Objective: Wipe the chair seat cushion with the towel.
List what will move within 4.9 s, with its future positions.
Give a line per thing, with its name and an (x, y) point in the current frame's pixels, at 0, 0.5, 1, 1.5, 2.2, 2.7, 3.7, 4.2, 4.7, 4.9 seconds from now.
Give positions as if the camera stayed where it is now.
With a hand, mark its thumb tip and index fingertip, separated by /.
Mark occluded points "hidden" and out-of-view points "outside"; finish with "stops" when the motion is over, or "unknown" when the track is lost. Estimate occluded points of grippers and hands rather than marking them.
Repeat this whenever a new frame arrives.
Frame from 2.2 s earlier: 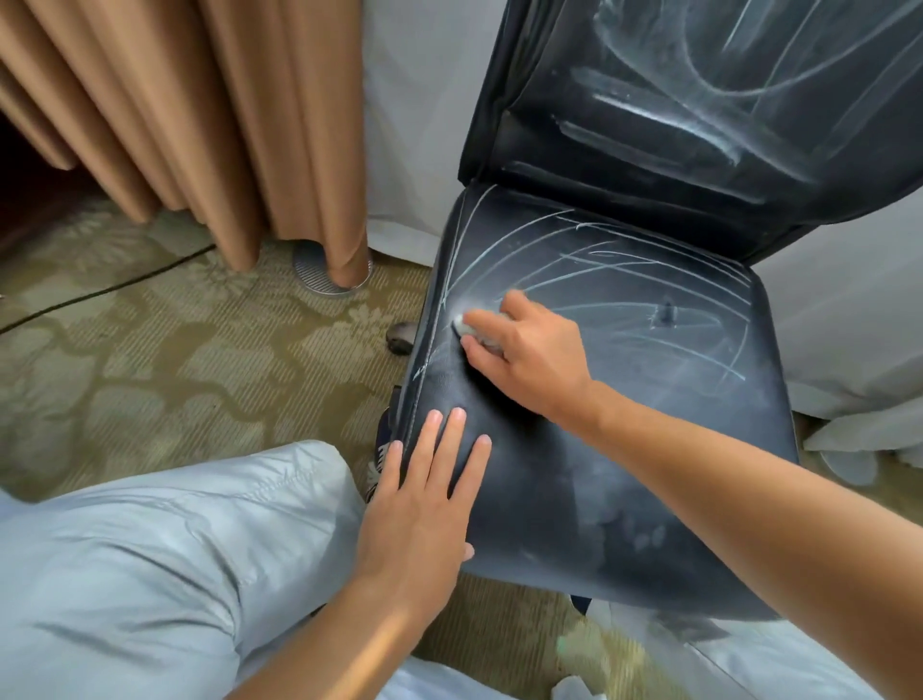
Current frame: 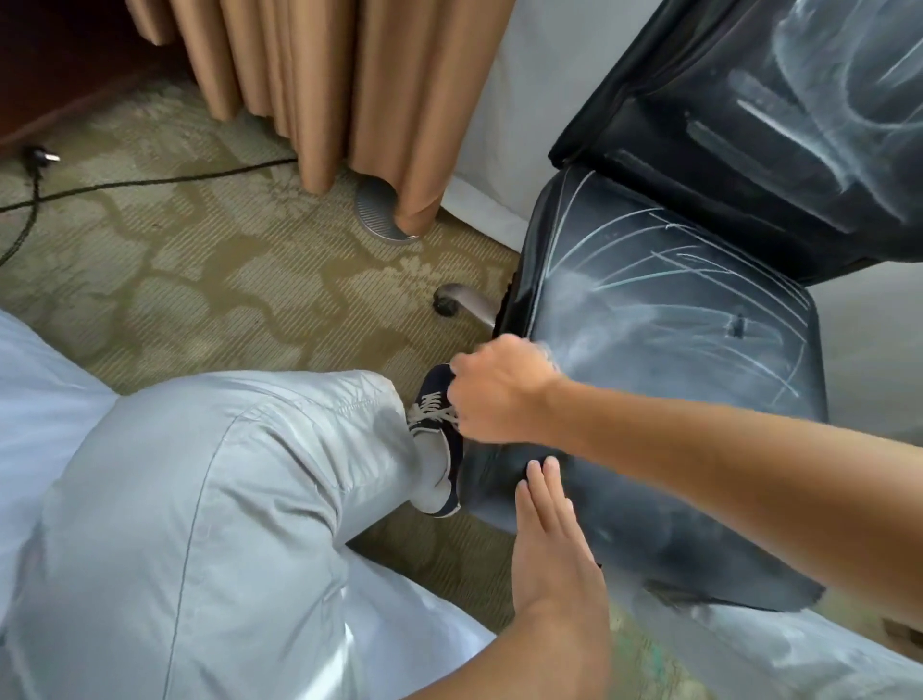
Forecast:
small grey towel: hidden hidden hidden (546, 234) (582, 251) (636, 265) (654, 308) (691, 365) (732, 363) (770, 358)

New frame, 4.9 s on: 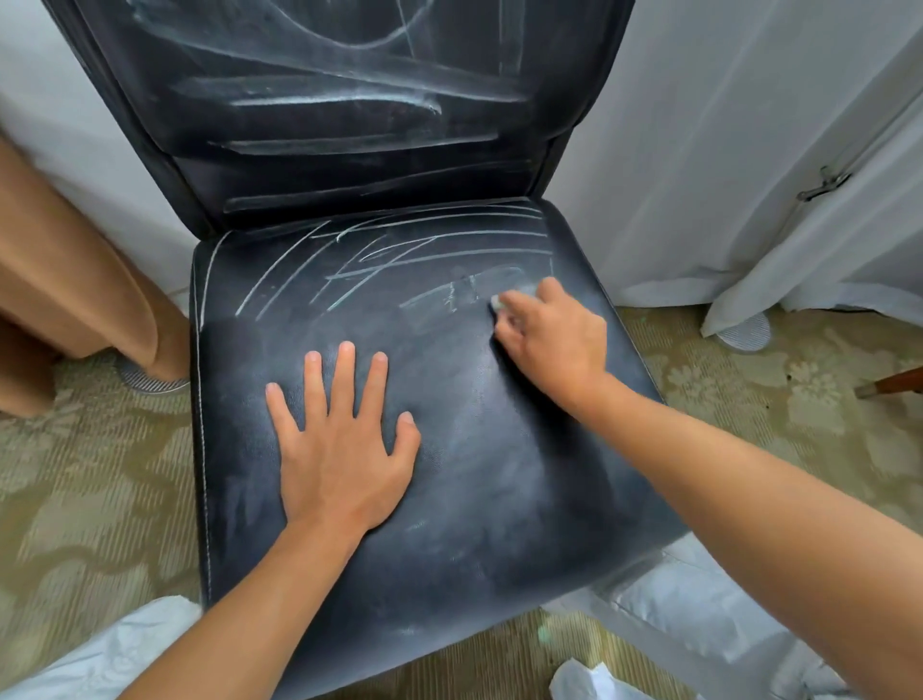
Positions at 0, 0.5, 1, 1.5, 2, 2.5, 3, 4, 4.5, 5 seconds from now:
small grey towel: (499, 305) (476, 282) (460, 285) (449, 281) (443, 321) (509, 332) (532, 313) (528, 217) (492, 266) (465, 264)
right hand: (505, 310)/(506, 312) (486, 283)/(494, 289) (465, 288)/(469, 290) (452, 280)/(460, 288) (453, 321)/(454, 326) (514, 340)/(507, 333) (540, 311)/(531, 304) (526, 212)/(525, 218) (494, 261)/(501, 265) (470, 258)/(472, 264)

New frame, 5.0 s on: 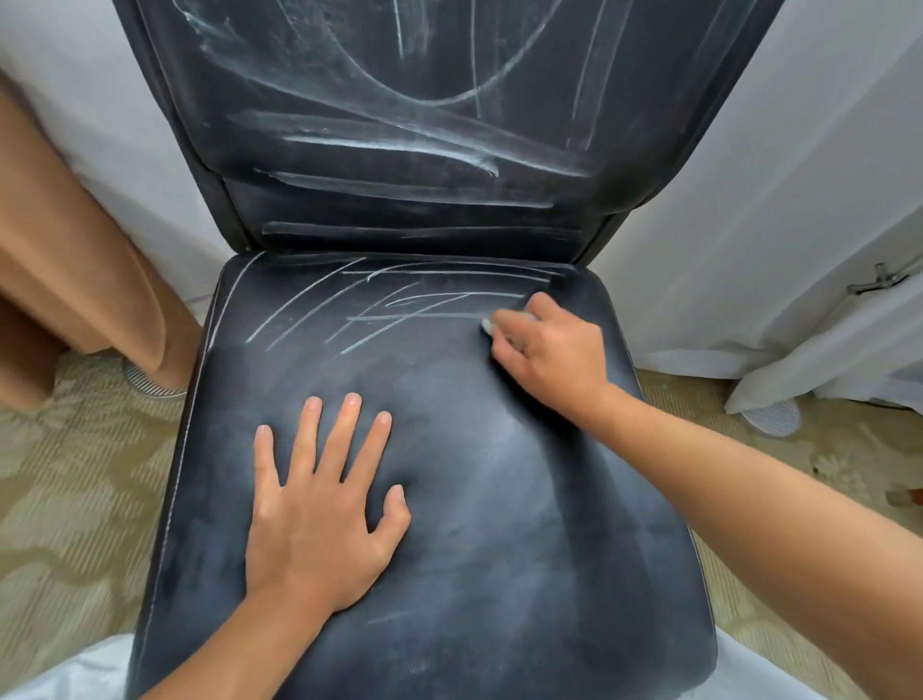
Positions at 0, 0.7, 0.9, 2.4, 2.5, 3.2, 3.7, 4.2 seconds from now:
small grey towel: (490, 328) (482, 317) (407, 357) (251, 507) (162, 594) (72, 558) (45, 614) (23, 648)
black leather swivel chair: (425, 397) (413, 412) (402, 426) (391, 574) (364, 569) (334, 561) (299, 553) (245, 557)
left hand: (386, 486)/(370, 421) (392, 521)/(382, 435) (313, 536)/(331, 452) outside/(237, 676) outside/(232, 682) outside/(175, 675) outside/(171, 681) outside
right hand: (497, 323)/(498, 328) (485, 317)/(491, 333) (414, 366)/(424, 370) (256, 518)/(278, 523) (182, 610)/(192, 610) (74, 553)/(87, 560) (55, 610)/(49, 615) (25, 642)/(20, 652)

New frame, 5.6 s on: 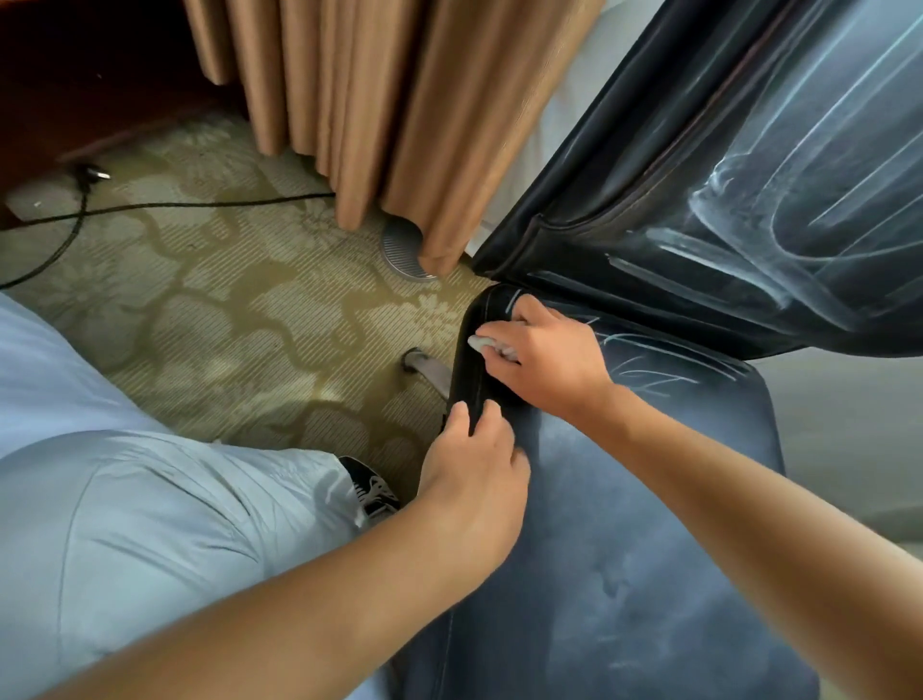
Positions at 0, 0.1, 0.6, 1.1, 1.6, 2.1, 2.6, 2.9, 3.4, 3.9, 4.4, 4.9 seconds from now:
small grey towel: (487, 345) (515, 343) (517, 290) (503, 295) (497, 286) (553, 299) (560, 350) (691, 407) (731, 409) (725, 400) (724, 390) (745, 392)
black leather swivel chair: (635, 455) (642, 418) (647, 431) (646, 437) (631, 432) (651, 429) (650, 444) (628, 443) (624, 438) (625, 441) (619, 439) (620, 431)
left hand: (505, 494)/(515, 433) (536, 512)/(542, 427) (567, 542)/(552, 436) (563, 541)/(551, 437) (557, 535)/(538, 438) (567, 535)/(559, 430) (538, 448)/(520, 396) (542, 450)/(553, 388) (547, 451)/(554, 390) (571, 434)/(586, 374) (573, 427)/(569, 377) (576, 426)/(579, 372)
right hand: (490, 343)/(486, 341) (514, 350)/(513, 334) (521, 290)/(525, 291) (506, 320)/(516, 299) (496, 287)/(515, 285) (548, 307)/(559, 303) (546, 353)/(558, 344) (690, 408)/(694, 410) (736, 412)/(731, 423) (728, 402)/(724, 409) (728, 405)/(726, 389) (743, 386)/(740, 381)

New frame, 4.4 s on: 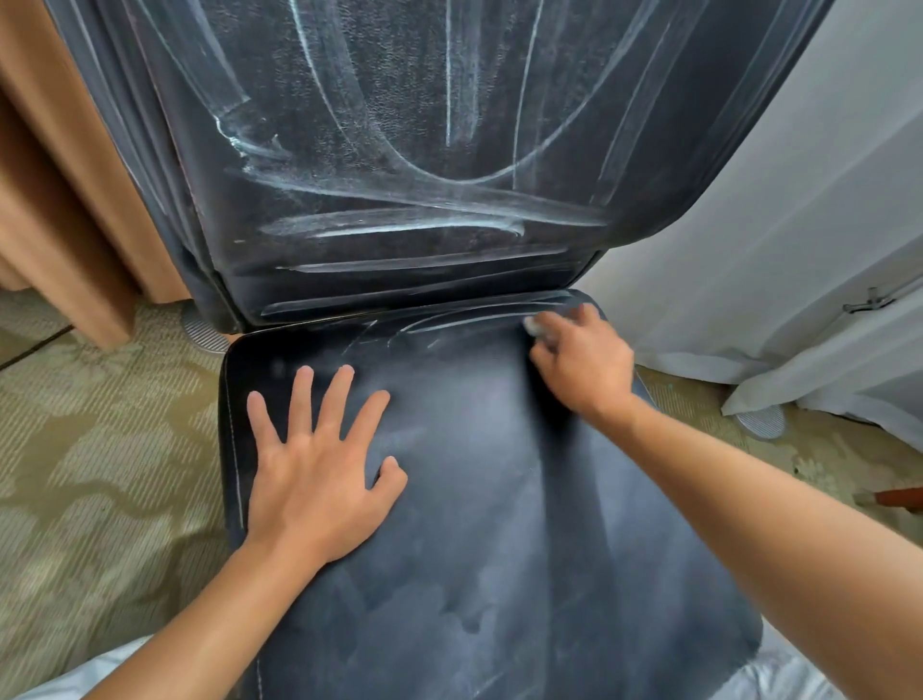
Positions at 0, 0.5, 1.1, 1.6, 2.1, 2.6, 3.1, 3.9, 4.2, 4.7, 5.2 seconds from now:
small grey towel: (537, 328) (559, 318) (577, 285) (561, 297) (571, 288) (541, 327) (527, 324) (536, 295) (446, 323) (548, 287) (557, 286)
left hand: (385, 459)/(368, 402) (391, 455)/(376, 392) (381, 453)/(367, 391) (383, 451)/(368, 392) (415, 440)/(396, 376) (417, 441)/(397, 380) (417, 440)/(396, 379) (417, 437)/(398, 375) (415, 441)/(395, 380) stops
right hand: (544, 342)/(540, 324) (553, 315)/(552, 309) (573, 280)/(570, 289) (557, 298)/(550, 297) (574, 298)/(575, 305) (544, 336)/(542, 324) (527, 325)/(521, 320) (541, 301)/(539, 310) (444, 325)/(450, 337) (550, 286)/(556, 299) (561, 290)/(562, 297)

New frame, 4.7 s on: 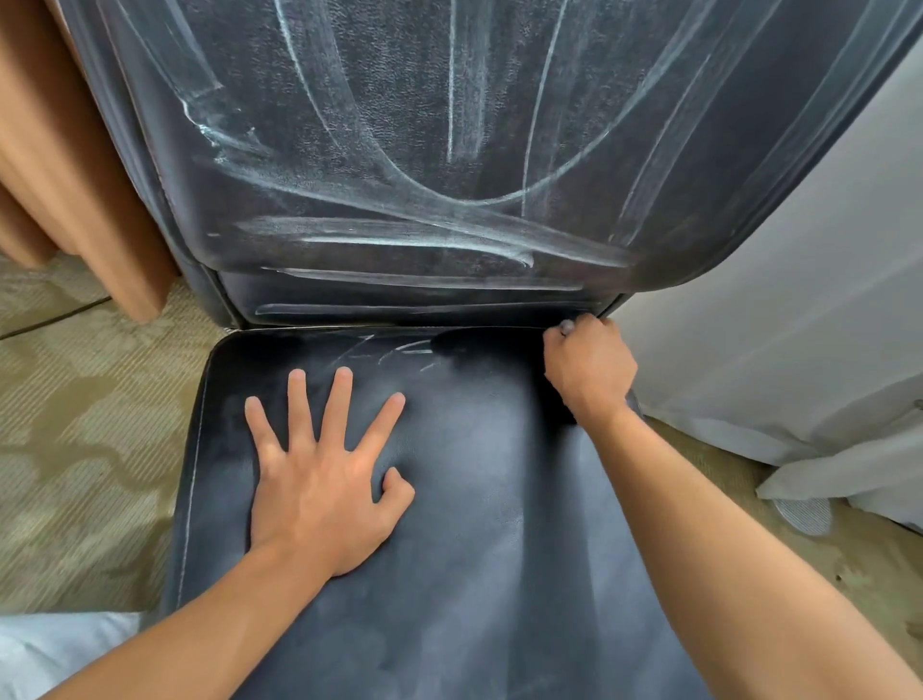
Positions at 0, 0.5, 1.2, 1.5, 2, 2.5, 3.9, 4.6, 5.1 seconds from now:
small grey towel: (567, 328) (577, 328) (454, 339) (550, 337) (444, 332) (346, 332) (337, 321) (377, 312) (448, 308)
left hand: (391, 469)/(385, 401) (389, 469)/(382, 402) (391, 468)/(384, 401) (394, 466)/(389, 397) (393, 471)/(388, 401) (385, 478)/(353, 422) (276, 429)/(272, 380) stops
right hand: (569, 327)/(574, 342) (580, 334)/(581, 341) (443, 344)/(446, 345) (548, 342)/(551, 352) (438, 333)/(438, 337) (332, 338)/(346, 349) (328, 332)/(365, 330) (381, 324)/(409, 338) (434, 318)/(457, 333)

